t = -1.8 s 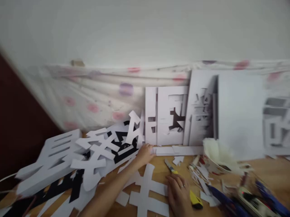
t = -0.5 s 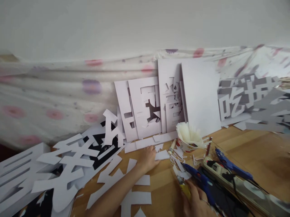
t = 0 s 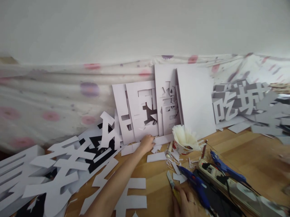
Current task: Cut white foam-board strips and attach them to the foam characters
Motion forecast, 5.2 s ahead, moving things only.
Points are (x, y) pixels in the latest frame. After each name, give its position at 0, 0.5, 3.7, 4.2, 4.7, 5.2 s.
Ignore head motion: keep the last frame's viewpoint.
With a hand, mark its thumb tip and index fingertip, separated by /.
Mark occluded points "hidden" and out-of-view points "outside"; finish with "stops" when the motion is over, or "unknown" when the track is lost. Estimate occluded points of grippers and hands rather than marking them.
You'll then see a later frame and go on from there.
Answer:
yellow utility knife: (174, 190) (173, 188) (161, 178) (148, 152) (151, 147) (152, 146)
long white foam strip: (156, 142) (155, 141) (111, 155) (113, 154) (109, 153) (110, 152)
left hand: (157, 143)/(155, 138) (155, 142)/(153, 137) (96, 159)/(94, 161) (93, 159)/(93, 159) (91, 160)/(91, 162) (89, 160)/(89, 161)
right hand: (178, 195)/(175, 187) (176, 193)/(172, 184) (159, 181)/(160, 181) (148, 155)/(149, 158) (150, 150)/(152, 152) (150, 149)/(153, 151)

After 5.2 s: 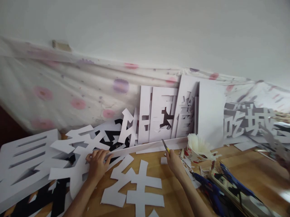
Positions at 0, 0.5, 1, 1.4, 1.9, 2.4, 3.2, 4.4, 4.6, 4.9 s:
yellow utility knife: (167, 150) (166, 148) (167, 149) (172, 152) (173, 151) (172, 151) (170, 152) (171, 152) (172, 152) (178, 153)
long white foam strip: (140, 148) (139, 150) (142, 149) (137, 151) (137, 150) (137, 150) (137, 150) (137, 150) (137, 149) (130, 149)
left hand: (111, 152)/(109, 153) (113, 153)/(109, 155) (128, 152)/(128, 150) (159, 150)/(158, 145) (159, 151)/(157, 146) (158, 150)/(156, 146) (158, 150)/(156, 146) (158, 149)/(156, 145) (159, 149)/(157, 145) (158, 142)/(155, 140)
right hand: (165, 153)/(167, 155) (162, 154)/(166, 153) (164, 156)/(167, 155) (164, 156)/(168, 157) (164, 157)/(167, 157) (163, 159)/(165, 158) (161, 161)/(163, 158) (161, 159)/(163, 156) (161, 159)/(163, 157) (167, 155)/(168, 158)

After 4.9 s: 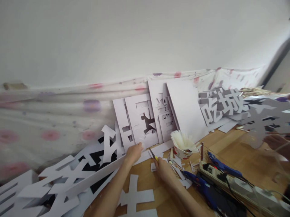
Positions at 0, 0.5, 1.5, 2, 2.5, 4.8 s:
yellow utility knife: (155, 157) (171, 191) (156, 197) stops
long white foam strip: (116, 166) (105, 175) (166, 158) (166, 181) outside outside
left hand: (143, 150)/(141, 148) (144, 151)/(138, 153) outside/(93, 200) outside outside unknown
right hand: (154, 161)/(157, 163) (174, 197)/(171, 187) (190, 196)/(189, 189) outside/(161, 206) (125, 186)/(124, 190) (123, 165)/(125, 171)

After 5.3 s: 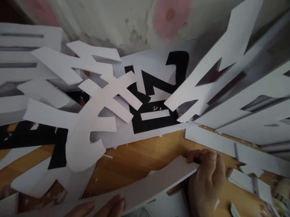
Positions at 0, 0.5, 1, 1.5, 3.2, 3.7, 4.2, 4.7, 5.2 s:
long white foam strip: (134, 194) (132, 194) (90, 209) (105, 191) (108, 176) (110, 178) (98, 183) (90, 189) (94, 196)
right hand: (212, 150)/(197, 157) (212, 151)/(195, 159) (227, 160)/(203, 162) (236, 166)/(204, 164) (203, 148)/(194, 156) (201, 148)/(194, 157) (231, 165)/(208, 165) outside outside

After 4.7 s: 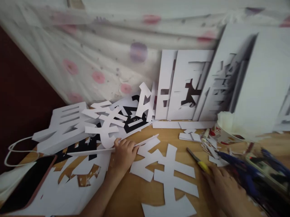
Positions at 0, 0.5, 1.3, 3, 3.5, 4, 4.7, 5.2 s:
yellow utility knife: (203, 165) (152, 152) (150, 151) (203, 167) stops
long white foam strip: (113, 150) (116, 153) (115, 155) (148, 131) (139, 145) (104, 153) (128, 126) (154, 127)
short white foam strip: hidden hidden hidden hidden hidden (226, 140) (205, 148) (198, 142)
left hand: (138, 145)/(136, 149) (141, 147)/(139, 151) (140, 147)/(138, 152) (170, 123)/(163, 129) (169, 154)/(158, 153) (159, 131)/(146, 136) (161, 118)/(163, 120) (176, 125)/(179, 120)
right hand: (209, 172)/(209, 171) (155, 163)/(152, 165) (152, 161)/(151, 161) (210, 156)/(214, 146) (199, 146)/(194, 141) (226, 137)/(222, 133) (213, 151)/(201, 154) (206, 150)/(195, 148)

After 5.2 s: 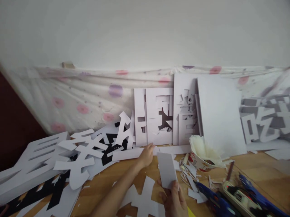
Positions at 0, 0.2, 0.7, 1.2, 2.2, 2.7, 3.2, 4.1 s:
short white foam strip: (167, 171) (154, 172) (118, 171) (121, 174) (117, 166) (118, 168) (118, 167) (118, 164)
left hand: (152, 151)/(155, 145) (136, 146)/(143, 144) (107, 180)/(110, 181) (111, 182)/(113, 184) (112, 171)/(110, 180) (111, 176)/(111, 182) (111, 176)/(111, 181) (109, 173)/(114, 169)
right hand: (172, 180)/(167, 178) (160, 180)/(156, 180) unknown

